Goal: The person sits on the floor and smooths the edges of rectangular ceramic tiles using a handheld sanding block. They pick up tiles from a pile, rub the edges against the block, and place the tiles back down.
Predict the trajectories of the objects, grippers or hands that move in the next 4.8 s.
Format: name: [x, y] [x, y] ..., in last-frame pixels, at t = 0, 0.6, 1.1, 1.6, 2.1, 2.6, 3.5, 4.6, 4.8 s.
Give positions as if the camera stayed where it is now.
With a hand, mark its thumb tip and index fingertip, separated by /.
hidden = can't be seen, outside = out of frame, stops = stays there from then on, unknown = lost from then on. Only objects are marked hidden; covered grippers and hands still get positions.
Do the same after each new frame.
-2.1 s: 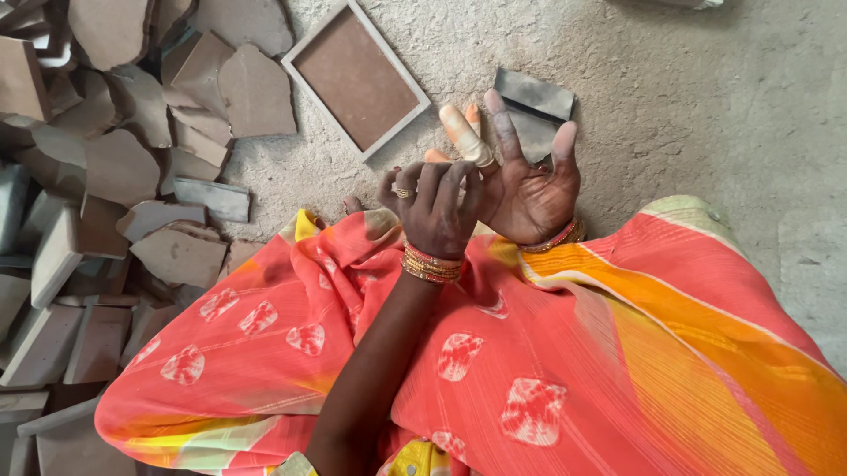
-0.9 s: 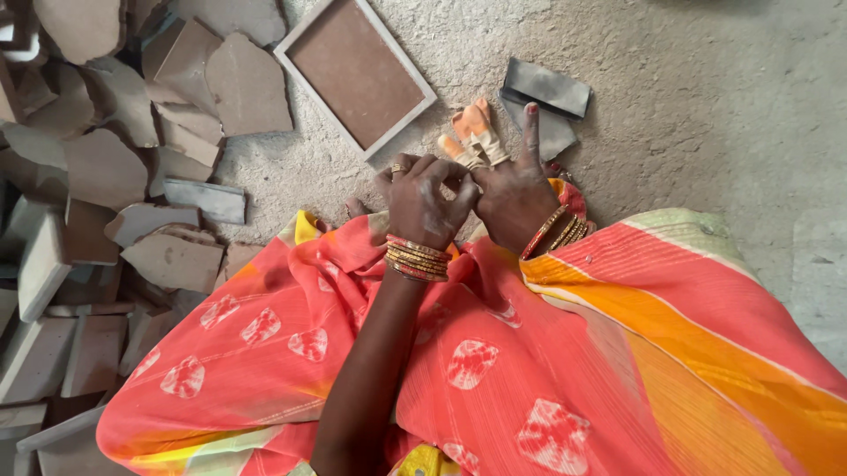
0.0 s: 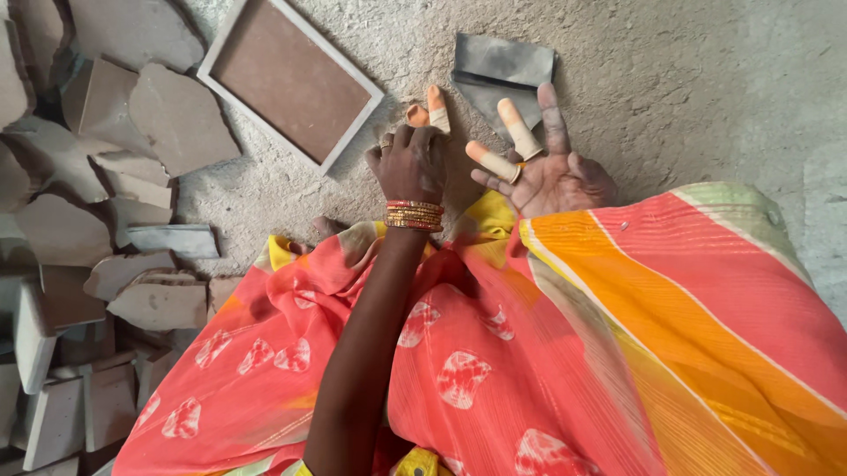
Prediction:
left hand: [439, 137]/[435, 135] [444, 128]/[437, 126] [474, 145]/[472, 136] [459, 137]/[458, 127] [509, 112]/[483, 95] [490, 90]/[482, 86] [461, 124]/[457, 132] [485, 119]/[466, 124] [474, 112]/[464, 110]
right hand: [570, 165]/[544, 91] [521, 146]/[456, 136] [514, 122]/[448, 128] [484, 151]/[463, 101] [496, 130]/[489, 84] [500, 120]/[475, 71] [467, 104]/[444, 65] [477, 150]/[465, 118] [490, 144]/[474, 114]

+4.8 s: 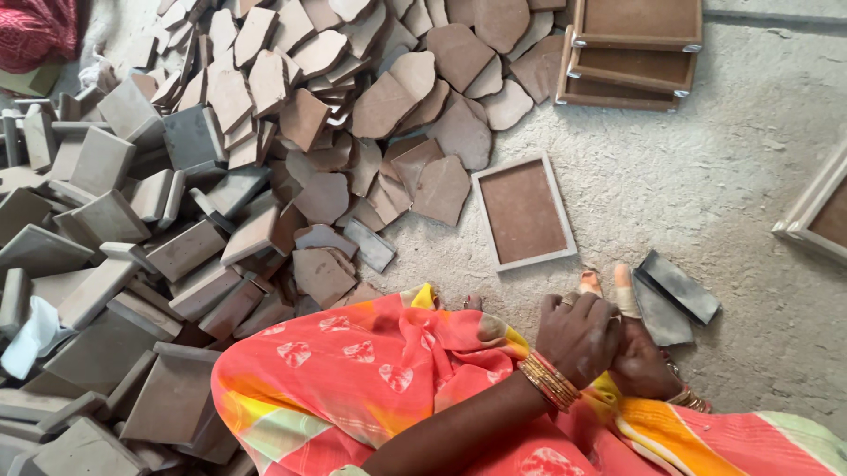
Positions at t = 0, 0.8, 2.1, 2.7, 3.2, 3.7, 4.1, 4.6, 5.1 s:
left hand: [619, 322]/[611, 316] [485, 330]/[481, 302] [588, 324]/[582, 309] [591, 314]/[588, 308] [587, 322]/[588, 319] [603, 318]/[596, 314] [609, 324]/[610, 316] [604, 341]/[599, 333] [594, 324]/[586, 321]
right hand: [600, 357]/[600, 326] [618, 412]/[627, 360] [788, 338]/[723, 270] [595, 320]/[632, 283] [599, 320]/[604, 311] [609, 311]/[624, 299] [607, 296]/[587, 276] [597, 304]/[591, 291] [607, 295]/[657, 281]

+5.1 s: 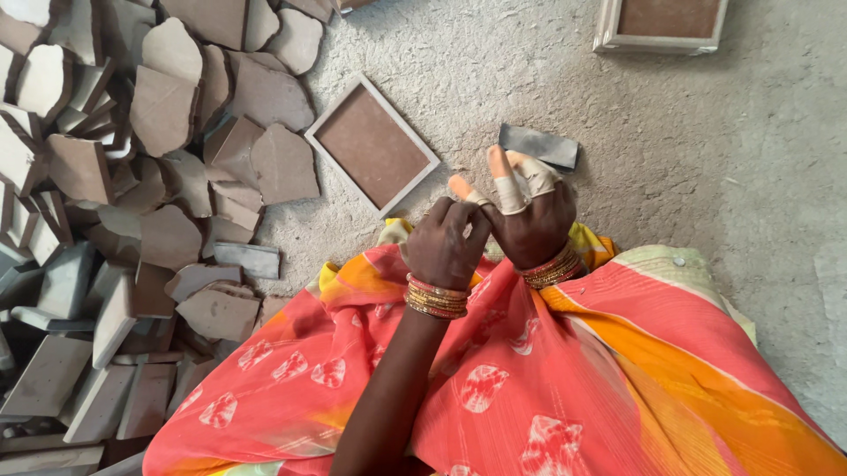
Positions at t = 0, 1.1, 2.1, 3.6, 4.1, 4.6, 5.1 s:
brown rectangular tile with pale raised rim: [372, 143] [372, 143] [372, 143] [349, 127] [347, 142] [351, 138] [385, 120]
gray folded sanding pad: [540, 145] [540, 145] [542, 76] [436, 135] [375, 99] [423, 170] [436, 208]
left hand: [480, 212]/[472, 214] [502, 231]/[497, 231] [507, 278]/[507, 267] [328, 109]/[356, 132] [346, 119]/[338, 120] [359, 119]/[349, 121] [401, 119]/[384, 108]
right hand: [468, 183]/[498, 147] [479, 183]/[445, 192] [537, 93]/[555, 72] [416, 132]/[435, 100] [383, 109]/[391, 91] [416, 168]/[430, 157] [420, 196]/[451, 183]

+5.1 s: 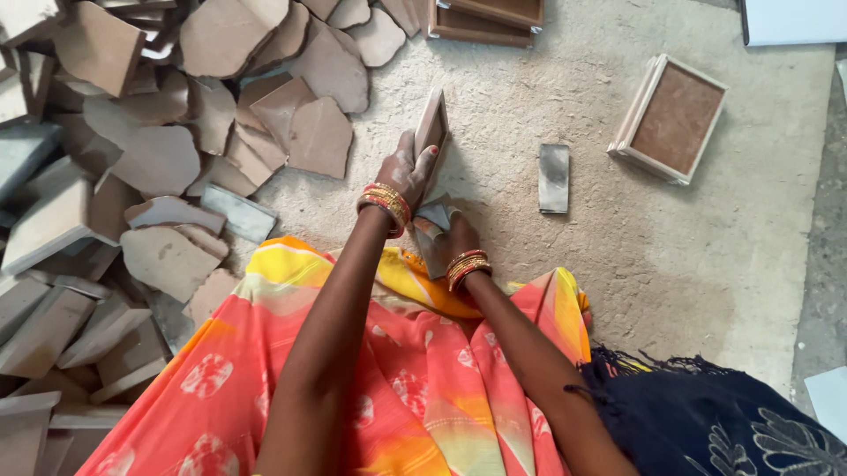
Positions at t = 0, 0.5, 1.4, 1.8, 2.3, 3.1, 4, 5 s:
gray folded sanding pad: [431, 235] [457, 163] [450, 153] [440, 215] [447, 190] [459, 163] [463, 160] [464, 158]
right hand: [417, 220]/[446, 219] [457, 153]/[470, 152] [462, 136]/[464, 139] [427, 206]/[446, 181] [442, 186]/[457, 178] [450, 137]/[474, 156] [456, 135]/[479, 143] [449, 131]/[478, 141]

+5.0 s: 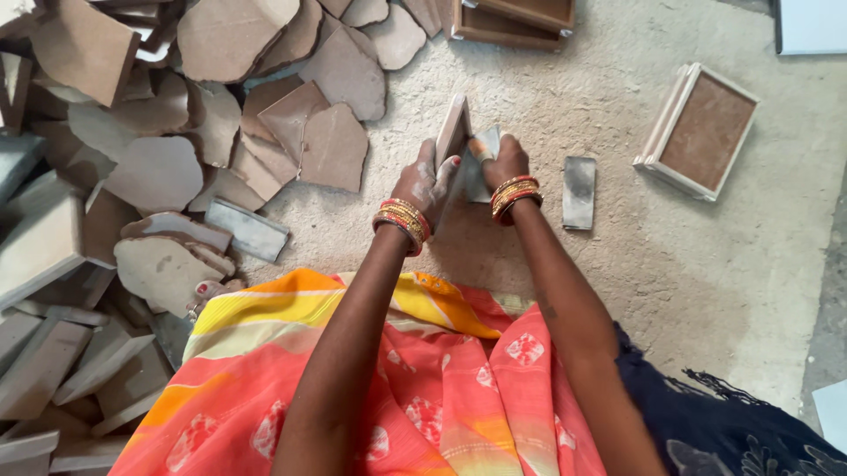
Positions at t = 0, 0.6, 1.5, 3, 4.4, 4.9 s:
brown rectangular tile with pale raised rim: [453, 140] [450, 140] [440, 170] [448, 162] [443, 161] [454, 174]
gray folded sanding pad: [479, 163] [445, 238] [454, 195] [465, 186] [476, 169] [451, 243]
left hand: [454, 160]/[437, 148] [453, 149]/[437, 142] [457, 139]/[430, 112] [460, 136]/[443, 122] [425, 193]/[414, 156] [446, 180]/[434, 168]
right hand: [465, 134]/[494, 145] [432, 217]/[454, 210] [463, 187]/[473, 174] [453, 164]/[473, 180] [468, 151]/[489, 157] [448, 216]/[454, 212]

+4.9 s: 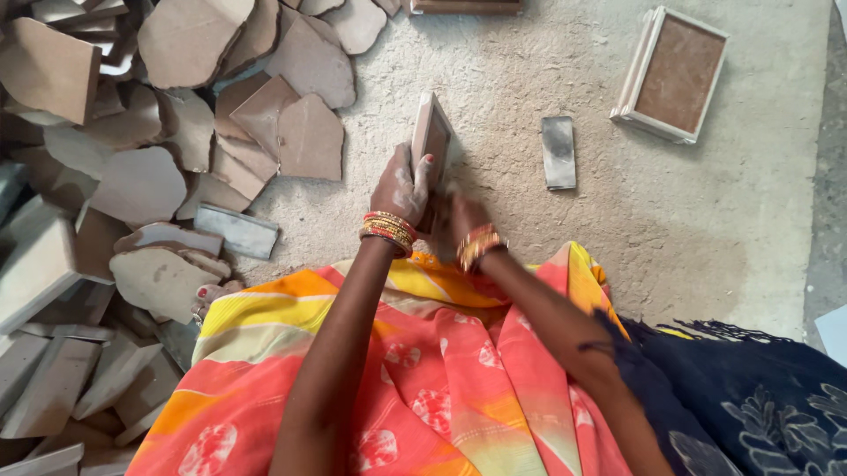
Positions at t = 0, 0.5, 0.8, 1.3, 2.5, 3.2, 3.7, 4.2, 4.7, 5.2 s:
brown rectangular tile with pale raised rim: [434, 148] [432, 136] [431, 147] [431, 149] [426, 141] [384, 168] [408, 158] [409, 153] [411, 148] [413, 154]
gray folded sanding pad: [442, 218] [447, 147] [480, 145] [457, 154] [458, 165] [419, 183] [436, 159] [428, 192] stops
left hand: [427, 155]/[414, 145] [433, 154]/[423, 142] [432, 148]/[419, 139] [427, 154]/[417, 148] [418, 169]/[401, 132] [370, 142]/[335, 125] [416, 96]/[393, 95] [416, 90]/[397, 86] [410, 98]/[395, 98] [422, 94]/[405, 91]
right hand: [435, 192]/[441, 187] [438, 131]/[451, 140] [453, 135]/[482, 131] [443, 131]/[466, 144] [445, 147]/[468, 150] [432, 200]/[429, 184] [420, 139]/[442, 138] [415, 174]/[440, 166] [407, 189]/[431, 170] [406, 183]/[425, 175]

